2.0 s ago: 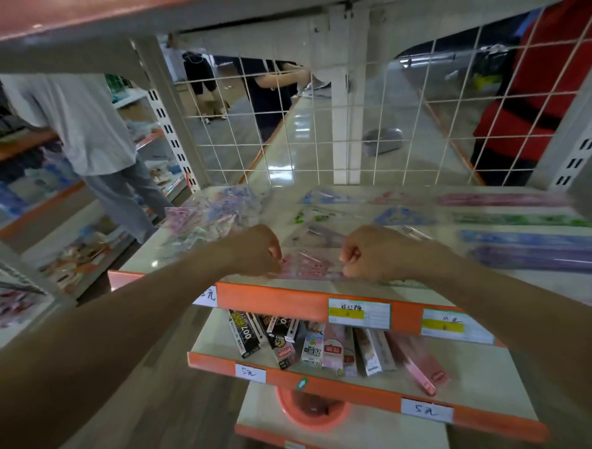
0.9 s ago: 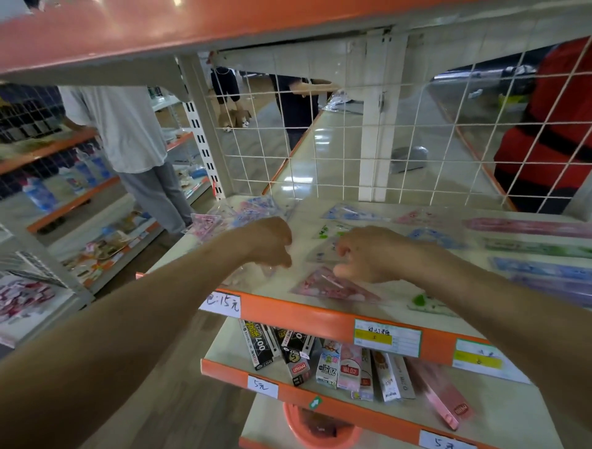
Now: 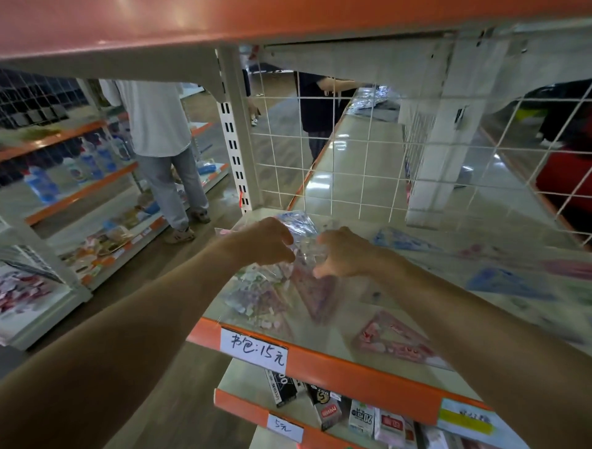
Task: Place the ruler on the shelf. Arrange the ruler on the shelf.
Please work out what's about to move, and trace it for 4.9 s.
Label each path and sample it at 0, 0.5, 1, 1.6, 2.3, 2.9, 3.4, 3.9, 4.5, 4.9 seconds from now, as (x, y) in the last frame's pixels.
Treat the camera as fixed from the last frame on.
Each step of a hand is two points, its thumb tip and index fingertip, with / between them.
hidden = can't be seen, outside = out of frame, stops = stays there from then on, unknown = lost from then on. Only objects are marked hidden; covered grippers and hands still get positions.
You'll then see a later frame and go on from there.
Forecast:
clear purple triangle ruler: (307, 250) (324, 236) (374, 191) (416, 242) (395, 286) (389, 288) (396, 297) stops
left hand: (293, 256)/(294, 242) (315, 222)/(316, 224) (346, 195)/(352, 196) (390, 239)/(392, 238) (374, 288)/(359, 281) (376, 292)/(363, 279) (326, 248)/(323, 239) (251, 237)/(249, 232) (241, 230)/(246, 220) (255, 225)/(258, 220)
right hand: (312, 274)/(318, 240) (334, 217)/(332, 216) (432, 210)/(421, 207) (469, 257)/(456, 236) (456, 305)/(467, 313) (424, 301)/(433, 301) (392, 262)/(386, 244) (310, 252)/(309, 240) (290, 225)/(304, 223) (301, 231)/(311, 226)

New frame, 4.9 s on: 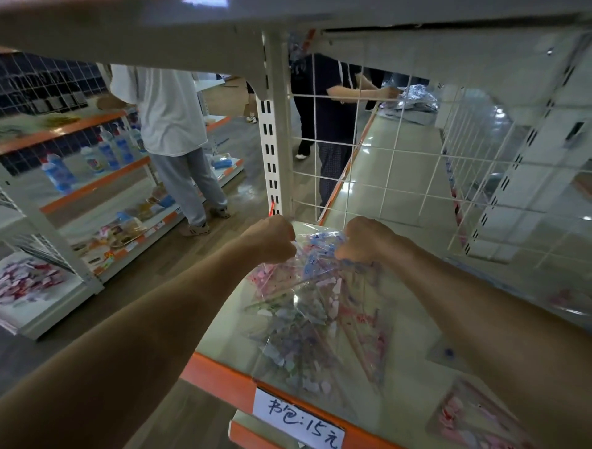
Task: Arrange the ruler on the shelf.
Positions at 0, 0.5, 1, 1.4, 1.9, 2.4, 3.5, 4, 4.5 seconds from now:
blue patterned triangle ruler: (321, 245) (350, 244) (422, 241) (500, 248) (505, 257) (469, 274) (474, 279) stops
small pink triangle ruler: (266, 275) (266, 275) (266, 275) (266, 275) (266, 275) (266, 275) (266, 275) (266, 275) (257, 267)
left hand: (290, 246)/(293, 238) (335, 241)/(327, 240) (396, 254)/(404, 250) (463, 258)/(469, 256) (464, 266)/(464, 249) (434, 262)/(427, 261) (395, 249)/(392, 242) (261, 241)/(261, 236) (243, 242)/(237, 245)
right hand: (343, 254)/(355, 251) (362, 253)/(369, 248) (482, 259)/(468, 246) outside/(574, 266) (569, 277)/(554, 274) (522, 275)/(517, 280) (467, 263)/(466, 246) (324, 247)/(321, 237) (286, 263)/(266, 261)

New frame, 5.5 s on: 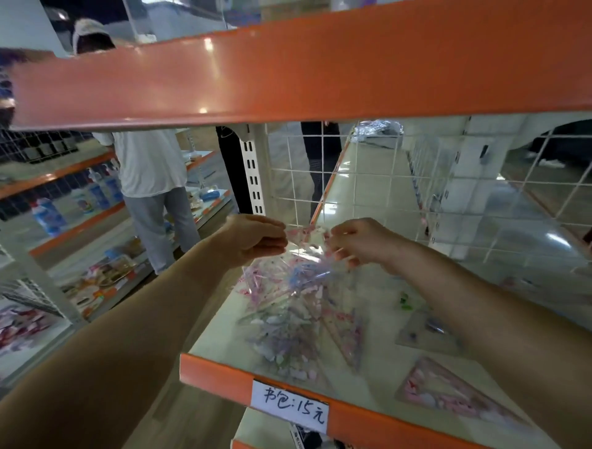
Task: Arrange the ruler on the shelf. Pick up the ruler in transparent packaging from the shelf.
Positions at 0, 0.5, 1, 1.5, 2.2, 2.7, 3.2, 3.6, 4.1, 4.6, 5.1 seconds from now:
small pink triangle ruler: (306, 239) (441, 250) (520, 280) (582, 288) outside (560, 259) (526, 277) (520, 284) (522, 285) stops
left hand: (283, 234)/(285, 230) (395, 271)/(404, 264) (475, 287)/(479, 285) (591, 286)/outside outside (546, 273)/(538, 261) (514, 277)/(503, 265) (519, 288)/(489, 270) (504, 284)/(499, 276) (457, 251)/(454, 240) (319, 259)/(313, 252)
right hand: (328, 241)/(326, 246) (468, 249)/(457, 247) (567, 287)/(553, 286) (589, 294)/(579, 291) outside outside/(581, 257) (564, 279)/(549, 272) (561, 289)/(558, 285) (558, 289)/(550, 286) (521, 259)/(507, 250) (387, 264)/(379, 255)

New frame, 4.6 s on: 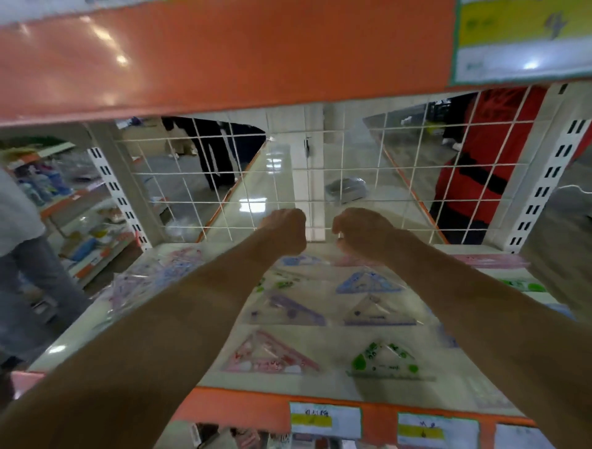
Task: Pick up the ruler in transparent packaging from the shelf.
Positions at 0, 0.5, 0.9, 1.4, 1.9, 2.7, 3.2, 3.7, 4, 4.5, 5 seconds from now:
clear purple triangle ruler: hidden hidden (134, 346) (134, 346) (136, 346) (188, 257) (270, 242) (277, 284) (275, 296) (276, 308) (274, 307)
left hand: (296, 234)/(299, 224) (160, 257)/(162, 250) (92, 302)/(94, 296) (119, 342)/(112, 346) (131, 345)/(116, 353) (172, 259)/(175, 259) (239, 252)/(241, 253) (248, 295)/(249, 279) (253, 303)/(248, 289) (253, 311)/(244, 306) (253, 315)/(248, 301)
right hand: (340, 235)/(336, 228) (221, 253)/(223, 246) (149, 306)/(161, 311) (119, 370)/(141, 344) (138, 363)/(156, 335) (212, 274)/(207, 277) (303, 252)/(299, 246) (307, 292)/(298, 279) (312, 300)/(318, 308) (308, 309)/(315, 318) (293, 314)/(301, 308)

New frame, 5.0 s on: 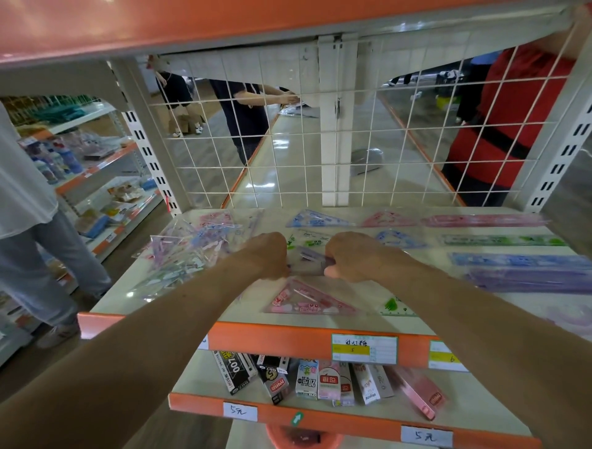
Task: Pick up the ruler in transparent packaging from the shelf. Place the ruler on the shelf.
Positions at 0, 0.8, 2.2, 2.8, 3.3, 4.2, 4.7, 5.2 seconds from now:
clear purple triangle ruler: hidden (228, 269) (237, 223) (285, 218) (308, 246) (308, 260) (308, 262) (325, 267)
left hand: (287, 268)/(281, 257) (181, 257)/(182, 248) (221, 213)/(225, 213) (263, 225)/(261, 214) (288, 254)/(286, 242) (286, 269)/(283, 252) (287, 267)/(285, 251) (226, 240)/(237, 226)
right hand: (326, 267)/(333, 261) (234, 271)/(249, 257) (243, 197)/(240, 199) (313, 212)/(308, 209) (330, 250)/(324, 240) (323, 270)/(328, 263) (324, 267)/(332, 261) (279, 249)/(275, 229)

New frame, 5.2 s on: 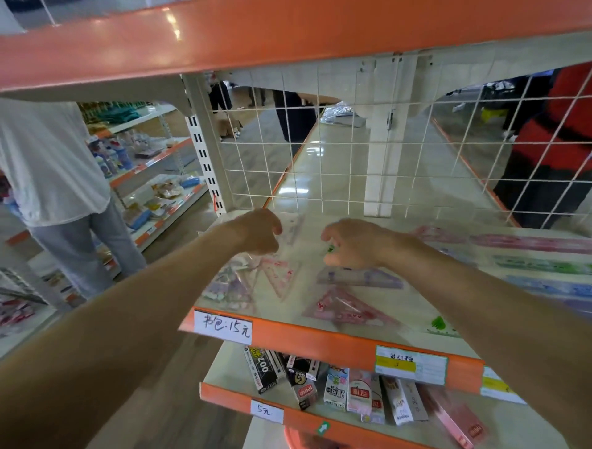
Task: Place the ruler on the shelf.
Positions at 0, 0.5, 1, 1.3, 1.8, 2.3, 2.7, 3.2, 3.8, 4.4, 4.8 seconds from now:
small pink triangle ruler: (279, 275) (279, 275) (293, 276) (306, 243) (377, 225) (456, 218) (452, 215) (436, 228) (434, 232) (431, 232) hidden
left hand: (273, 242)/(283, 229) (230, 265)/(236, 251) (243, 258)/(248, 247) (275, 235)/(282, 234) (352, 236)/(351, 239) (428, 228)/(433, 231) (431, 224)/(428, 221) (414, 227)/(407, 222) (412, 233)/(401, 220) (391, 218)/(392, 209) (286, 213)/(287, 206)
right hand: (324, 255)/(320, 234) (264, 282)/(284, 269) (285, 269)/(289, 270) (300, 234)/(298, 229) (398, 234)/(396, 232) (485, 209)/(477, 209) (480, 221)/(471, 203) (464, 223)/(453, 222) (453, 232)/(447, 227) (436, 219)/(431, 207) (344, 209)/(336, 198)

